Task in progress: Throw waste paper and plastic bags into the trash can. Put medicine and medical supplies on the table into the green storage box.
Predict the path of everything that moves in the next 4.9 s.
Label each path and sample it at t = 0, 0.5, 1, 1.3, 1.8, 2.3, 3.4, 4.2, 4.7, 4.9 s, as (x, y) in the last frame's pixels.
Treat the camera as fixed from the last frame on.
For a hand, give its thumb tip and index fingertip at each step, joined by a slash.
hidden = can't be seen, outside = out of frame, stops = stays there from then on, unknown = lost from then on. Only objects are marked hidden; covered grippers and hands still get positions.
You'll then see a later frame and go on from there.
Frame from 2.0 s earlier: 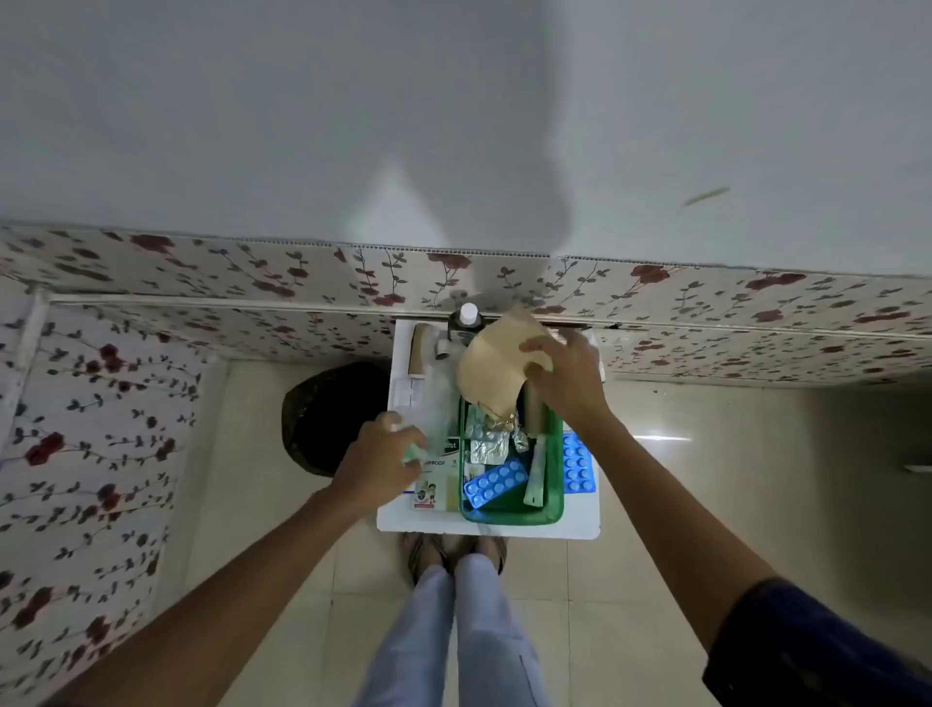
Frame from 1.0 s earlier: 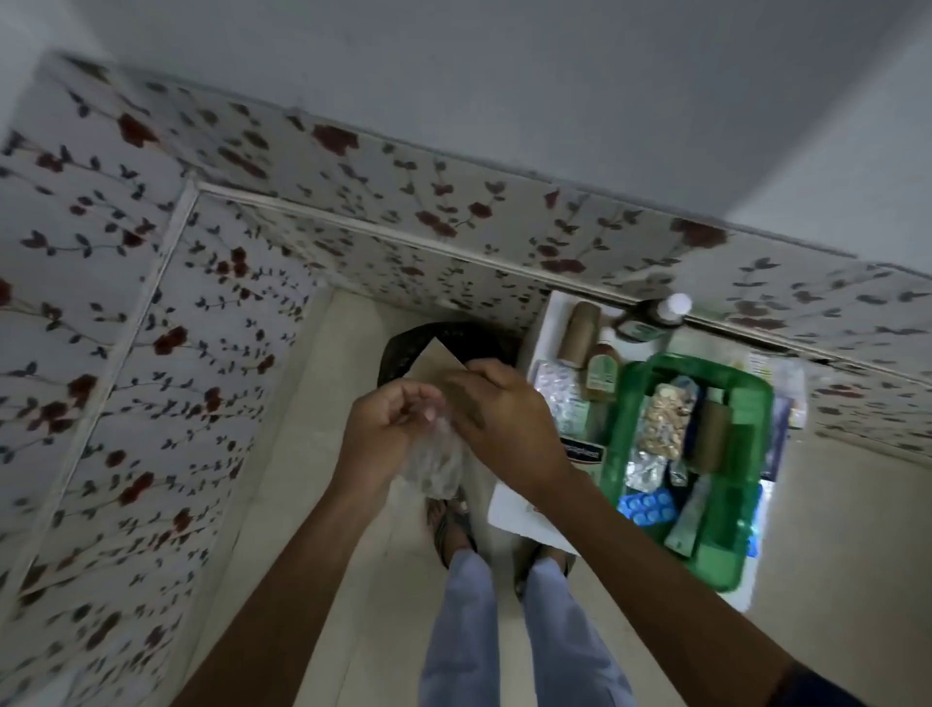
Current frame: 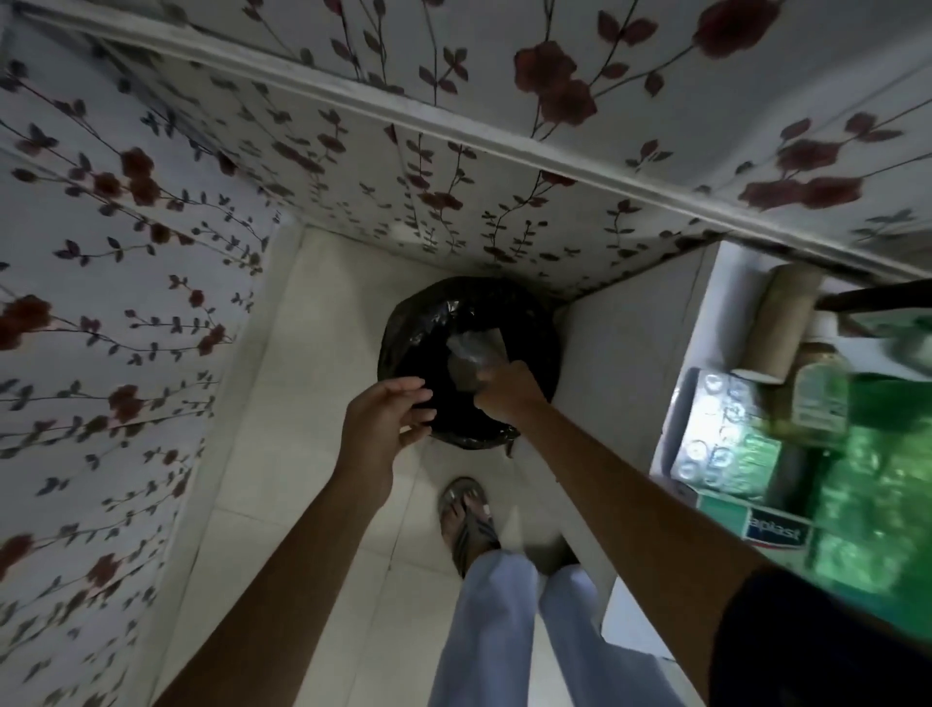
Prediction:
white and green medicine carton: (692, 554) (692, 554) (694, 520) (640, 538) (724, 564) outside outside outside outside outside
Hansaplast plaster packet: (772, 536) (772, 536) (772, 536) (767, 618) outside outside outside stops
silver blister pack: (727, 437) (727, 437) (727, 437) (727, 437) (727, 437) (727, 437) (727, 437) (727, 437) (727, 437) (748, 436)
left hand: (418, 395)/(427, 383) (596, 455)/(628, 446) (746, 559)/(689, 507) (682, 550)/(624, 506) (748, 573)/(739, 537) outside (926, 494)/(927, 460) outside outside (834, 449)/(740, 412)
right hand: (483, 396)/(480, 371) (835, 451)/(843, 442) outside (804, 551)/(774, 504) outside outside outside outside outside outside

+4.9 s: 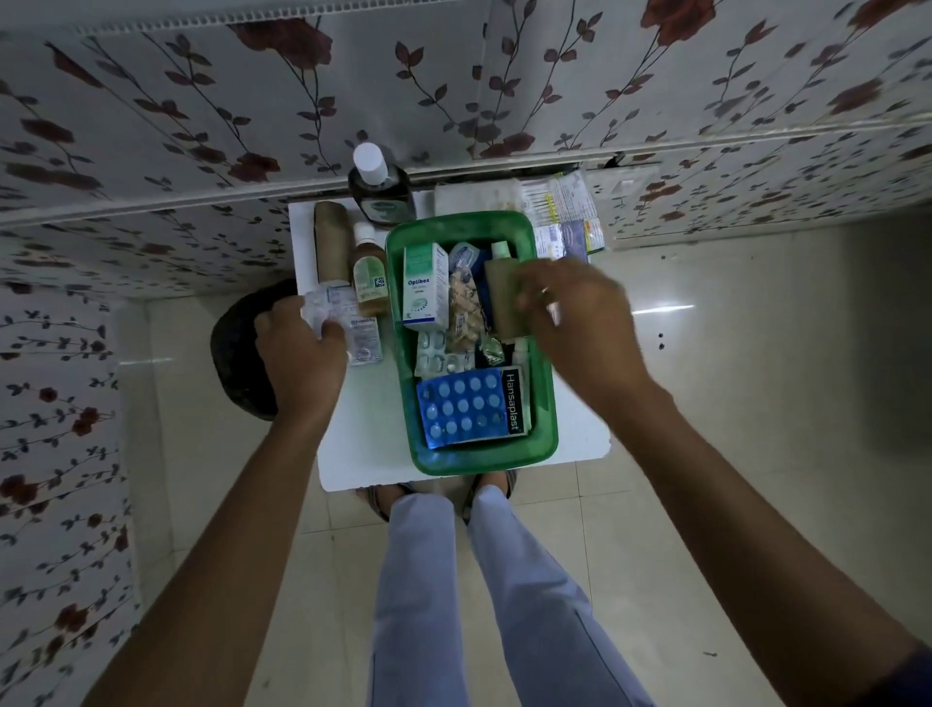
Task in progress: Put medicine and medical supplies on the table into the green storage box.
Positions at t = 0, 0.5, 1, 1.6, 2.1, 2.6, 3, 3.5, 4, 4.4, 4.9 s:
silver blister pack: (344, 324) (344, 324) (295, 339) (489, 415) (486, 408) stops
navy and white medicine packet: (561, 243) (563, 259) (506, 341) (453, 386) stops
packet of cotton swabs: (562, 204) (562, 204) (562, 204) (562, 204) (562, 216) (592, 209) (520, 300) (478, 292) (477, 284) stops
brown bandage roll: (332, 242) (332, 242) (332, 242) (332, 242) (332, 242) (328, 235) (298, 278) (304, 267) (457, 339) (467, 431) (467, 431)
left hand: (334, 312)/(320, 311) (362, 327)/(310, 321) (268, 339)/(278, 330) (480, 373)/(488, 347) (330, 280)/(326, 259) (345, 248)/(323, 254) (317, 295)/(289, 276) (328, 287)/(294, 259) (441, 363)/(441, 307) (385, 302)/(381, 278) (374, 296)/(360, 291)
right hand: (529, 292)/(515, 278) (543, 294)/(603, 274) (558, 315)/(541, 292) (602, 280)/(600, 253) (550, 237)/(601, 235) (605, 252)/(632, 223) (553, 296)/(562, 268) (524, 334)/(510, 292) (530, 305)/(508, 273) (557, 262)/(541, 234) (520, 215)/(518, 202)

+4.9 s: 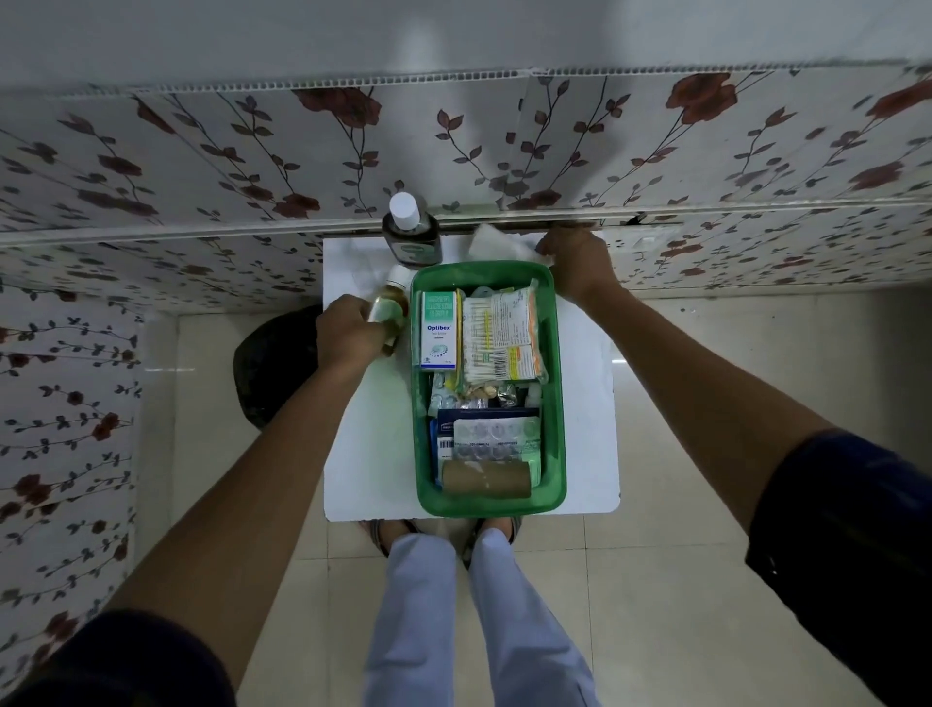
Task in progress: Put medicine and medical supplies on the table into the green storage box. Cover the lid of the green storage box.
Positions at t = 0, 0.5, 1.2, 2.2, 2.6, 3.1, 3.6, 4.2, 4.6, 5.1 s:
small amber bottle: (387, 311) (475, 388) (479, 399) (479, 399) (479, 399) (479, 399) (479, 399) (479, 399) hidden hidden
white gauze roll: (508, 246) (611, 277) (480, 442) (472, 442) (472, 442) (472, 442) (472, 442) (472, 442) (472, 442) hidden
Dettol bottle: (411, 233) (411, 233) (411, 233) (419, 326) (447, 364) (421, 367) (421, 367) (421, 367) (421, 367) hidden
green storage box: (488, 388) (488, 388) (488, 388) (488, 388) (488, 388) (486, 387) (422, 359) (466, 377) (457, 378) (465, 379)
green lid with yellow label: hidden hidden hidden hidden hidden hidden (526, 383) (523, 280) (506, 351) (466, 372)
left hand: (395, 331)/(381, 325) (469, 393)/(466, 351) (392, 336)/(392, 311) (424, 306)/(406, 272) (429, 338)/(394, 299) (413, 358)/(410, 372) (340, 344)/(361, 348) (393, 368)/(410, 359) (402, 354)/(407, 330) (409, 344)/(396, 301)
right hand: (542, 265)/(540, 252) (625, 305)/(651, 301) (506, 446)/(513, 416) (504, 293)/(492, 274) (461, 389)/(453, 329) (595, 329)/(588, 302) (526, 392)/(540, 364) (530, 341)/(564, 286) (475, 377)/(496, 317) (447, 389)/(513, 297)

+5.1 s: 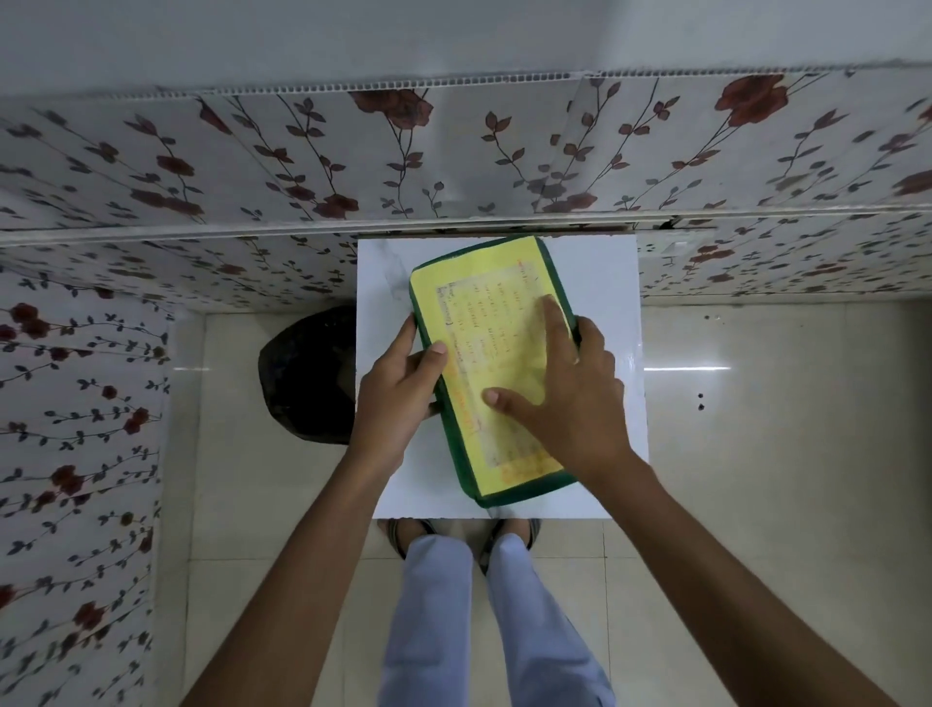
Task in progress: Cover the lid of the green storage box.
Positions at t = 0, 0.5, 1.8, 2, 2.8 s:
green storage box: (502, 378) (498, 379) (531, 379) (530, 379) (522, 376)
green lid with yellow label: (502, 370) (497, 372) (530, 372) (529, 372) (521, 369)
left hand: (447, 342)/(434, 300) (460, 350)/(450, 323) (469, 332)/(458, 337) (480, 405)/(462, 400) (475, 452)/(457, 445)
right hand: (483, 387)/(550, 297) (483, 391)/(556, 306) (592, 316)/(588, 318) (581, 416)/(589, 386) (577, 464)/(592, 421)

